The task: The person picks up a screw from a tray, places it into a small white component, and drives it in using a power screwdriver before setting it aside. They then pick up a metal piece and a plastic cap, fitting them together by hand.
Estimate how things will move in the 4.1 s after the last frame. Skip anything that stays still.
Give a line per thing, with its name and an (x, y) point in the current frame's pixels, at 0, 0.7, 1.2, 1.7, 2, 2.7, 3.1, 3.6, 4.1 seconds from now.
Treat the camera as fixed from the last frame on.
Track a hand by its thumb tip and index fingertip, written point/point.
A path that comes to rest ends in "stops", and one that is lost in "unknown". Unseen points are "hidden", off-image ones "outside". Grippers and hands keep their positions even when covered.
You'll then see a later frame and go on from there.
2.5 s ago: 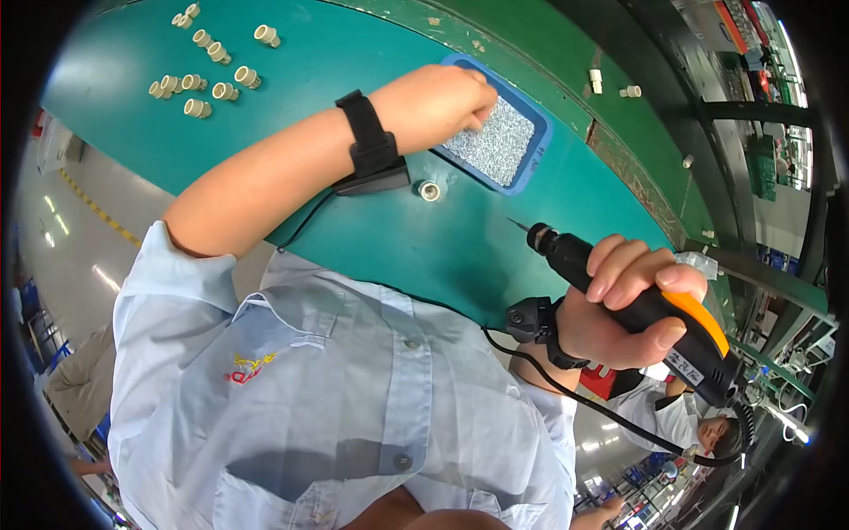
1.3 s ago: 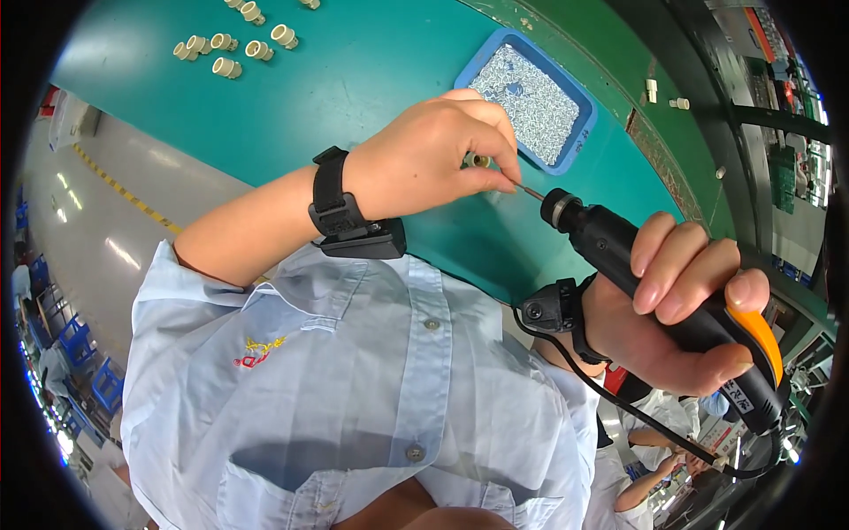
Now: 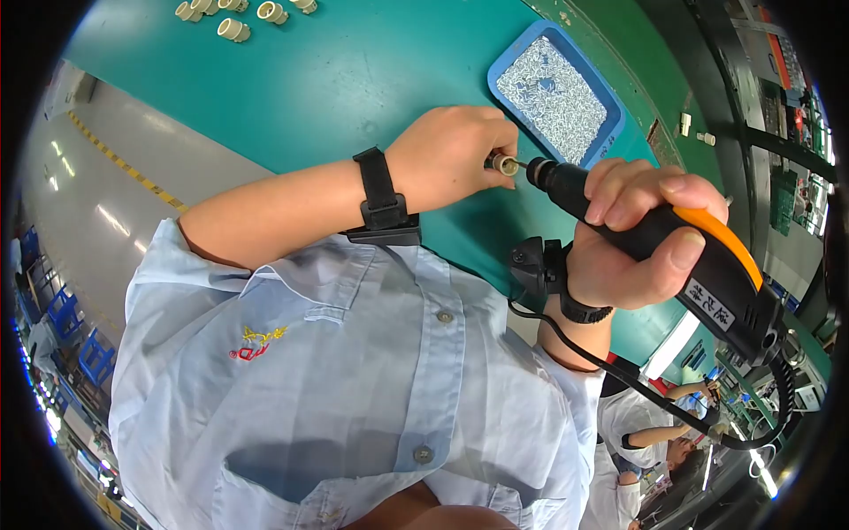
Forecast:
black and orange power screwdriver: (657, 245) (640, 228) (680, 255) (704, 333) (706, 332) (692, 332) (683, 331) (683, 327) (692, 327)
small white socket component: (505, 166) (496, 164) (503, 143) outside hidden hidden hidden hidden hidden
small white socket component: hidden hidden hidden hidden outside (505, 177) stops
left hand: (506, 180)/(497, 161) (494, 181)/(492, 157) (496, 157)/(511, 139) outside outside (496, 186)/(515, 178) (549, 106)/(557, 93) (557, 95)/(561, 84) (550, 149)/(557, 136)
right hand: (697, 270)/(673, 179) (697, 293)/(670, 184) (732, 348)/(730, 250) (723, 365)/(727, 310) (719, 367)/(725, 312) unknown

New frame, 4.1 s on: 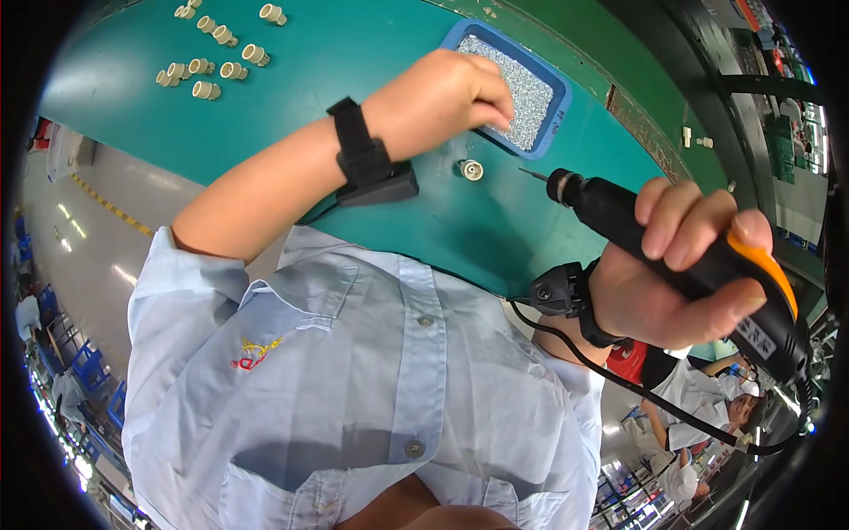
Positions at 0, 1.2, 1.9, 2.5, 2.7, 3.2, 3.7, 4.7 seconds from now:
black and orange power screwdriver: (679, 252) (623, 233) (600, 188) (596, 170) (669, 231) (679, 237) (683, 211) (691, 262)
small white socket component: (471, 170) (469, 169) (477, 173) (490, 165) (486, 162) (479, 157) (479, 157) hidden
left hand: (501, 131)/(505, 116) (463, 186)/(476, 163) (470, 186)/(479, 168) (486, 178)/(490, 161) (490, 175)/(495, 154) (512, 108)/(513, 98) (512, 93)/(517, 90) (466, 175)/(467, 166)
right hand: (751, 334)/(750, 210) (701, 304)/(668, 179) (630, 197)/(598, 139) (660, 153)/(611, 106) (755, 270)/(728, 191) (745, 260)/(727, 210) (744, 212)/(718, 169) (662, 218)/(659, 186)

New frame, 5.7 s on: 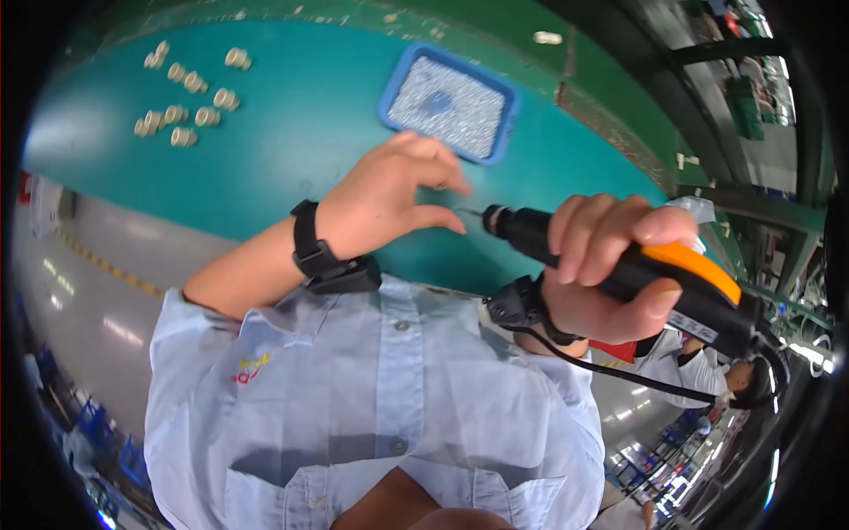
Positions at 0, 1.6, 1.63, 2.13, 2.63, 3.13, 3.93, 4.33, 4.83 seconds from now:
black and orange power screwdriver: (626, 268) (643, 258) (648, 255) (627, 225) (623, 242) (621, 241) (610, 233) (602, 226) (603, 229)
small white socket component: hidden (420, 69) (412, 43) outside stops
left hand: (452, 215)/(454, 193) (417, 79)/(419, 61) (408, 51)/(408, 37) (343, 10)/outside (289, 77)/(299, 71) (427, 181)/(431, 172) (444, 96)/(446, 90) (438, 92)/(438, 84) (430, 111)/(426, 102)
right hand: (677, 313)/(644, 229) (699, 328)/(689, 255) (704, 323)/(693, 252) (672, 235)/(651, 197) (668, 260)/(649, 211) (668, 271)/(649, 213) (668, 265)/(641, 199) (664, 256)/(634, 183) (658, 248)/(628, 181)

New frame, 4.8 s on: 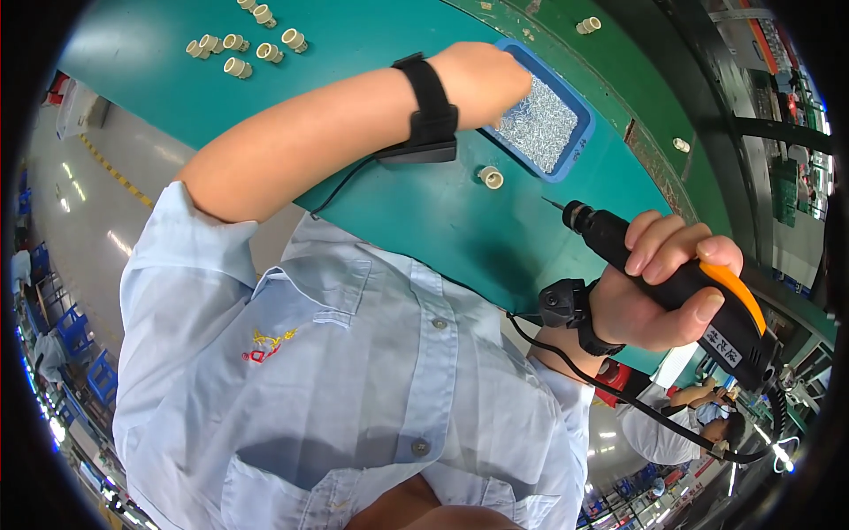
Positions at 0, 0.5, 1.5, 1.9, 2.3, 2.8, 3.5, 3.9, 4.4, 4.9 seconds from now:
black and orange power screwdriver: (671, 285) (676, 270) (666, 318) (660, 281) (634, 227) (621, 200) (649, 244) (665, 275) (668, 284) (669, 286)
white plastic socket cap: (492, 178) (492, 178) (489, 176) (488, 176) (492, 176) (494, 180) (508, 176) (496, 184) (505, 142) (513, 97)
metal socket insert: hidden hidden hidden hidden hidden hidden (484, 177) (488, 152) (492, 120) (496, 86)
left hand: (504, 109)/(502, 98) (520, 88)/(518, 88) (511, 209)/(520, 201) (493, 193)/(505, 164) (488, 191)/(497, 168) (485, 192)/(495, 174) (487, 192)/(504, 166) (491, 196)/(505, 174) (519, 103)/(531, 102) (507, 112)/(526, 95)
right hand: (717, 319)/(708, 244) (719, 303)/(707, 235) (718, 407)/(731, 308) (711, 352)/(701, 245) (674, 244)/(647, 169) (636, 195)/(608, 142) (708, 289)/(682, 199) (728, 328)/(718, 246) (700, 294)/(689, 248) (704, 345)/(701, 263)

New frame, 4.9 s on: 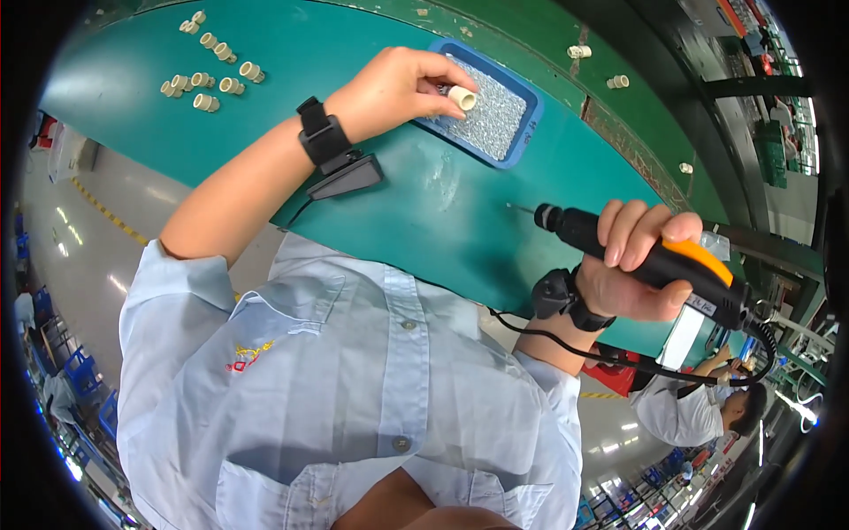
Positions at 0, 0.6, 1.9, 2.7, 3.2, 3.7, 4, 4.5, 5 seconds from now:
black and orange power screwdriver: (641, 258) (627, 280) (637, 314) stops
white plastic socket cap: (463, 98) (457, 155) (502, 124) (522, 133) (534, 140) (509, 140) (514, 132) (529, 122) (512, 123)
metal socket insert: (444, 90) (449, 175) (468, 123) (452, 121) (457, 123) (462, 137) (468, 138) (477, 136) (470, 130)
left hand: (459, 113)/(475, 93) (447, 169)/(474, 148) (466, 144)/(480, 118) (454, 138)/(459, 110) (457, 141)/(470, 108) (468, 153)/(480, 127) (471, 154)/(478, 130) (481, 155)/(488, 127) (477, 145)/(483, 122)
right hand: (686, 314)/(669, 230) (688, 222)/(613, 140) (493, 139)/(497, 105) (494, 117)/(494, 108) (484, 127)/(488, 116) (467, 138)/(480, 108) (520, 106)/(510, 91) (549, 120)/(521, 103) (503, 135)/(510, 99)

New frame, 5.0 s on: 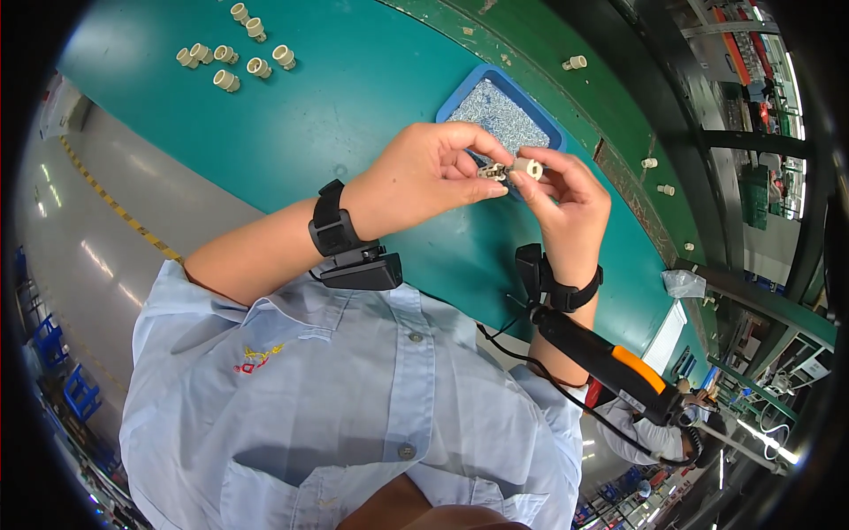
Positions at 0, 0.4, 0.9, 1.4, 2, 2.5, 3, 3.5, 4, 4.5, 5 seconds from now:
black and orange power screwdriver: (606, 362) (606, 362) (606, 362) (606, 362) (606, 362) (606, 362) (606, 362) (606, 362) (606, 362) (647, 283) (662, 291)
white plastic socket cap: (529, 168) (530, 163) (522, 169) (514, 161) (515, 169) (514, 171) (491, 180) (462, 189) (456, 180) hidden hidden
metal socket insert: (492, 171) (488, 158) (483, 156) (484, 158) (486, 167) (491, 166) (473, 173) (449, 185) (445, 176) hidden hidden
left hand: (496, 187)/(505, 165) (488, 179)/(498, 153) (483, 179)/(498, 148) (482, 176)/(498, 148) (480, 184)/(498, 158) (487, 182)/(499, 158) (477, 189)/(478, 167) (446, 196)/(460, 170) (448, 196)/(464, 164) (486, 216)/(508, 186) (509, 229)/(523, 209)
right hand: (518, 178)/(532, 145) (523, 173)/(530, 146) (519, 175)/(521, 145) (514, 176)/(522, 144) (514, 187)/(523, 154) (515, 187)/(523, 155) (493, 192)/(494, 163) (462, 201)/(463, 175) (479, 200)/(481, 160) (652, 310)/(686, 251) (721, 361)/(759, 280)

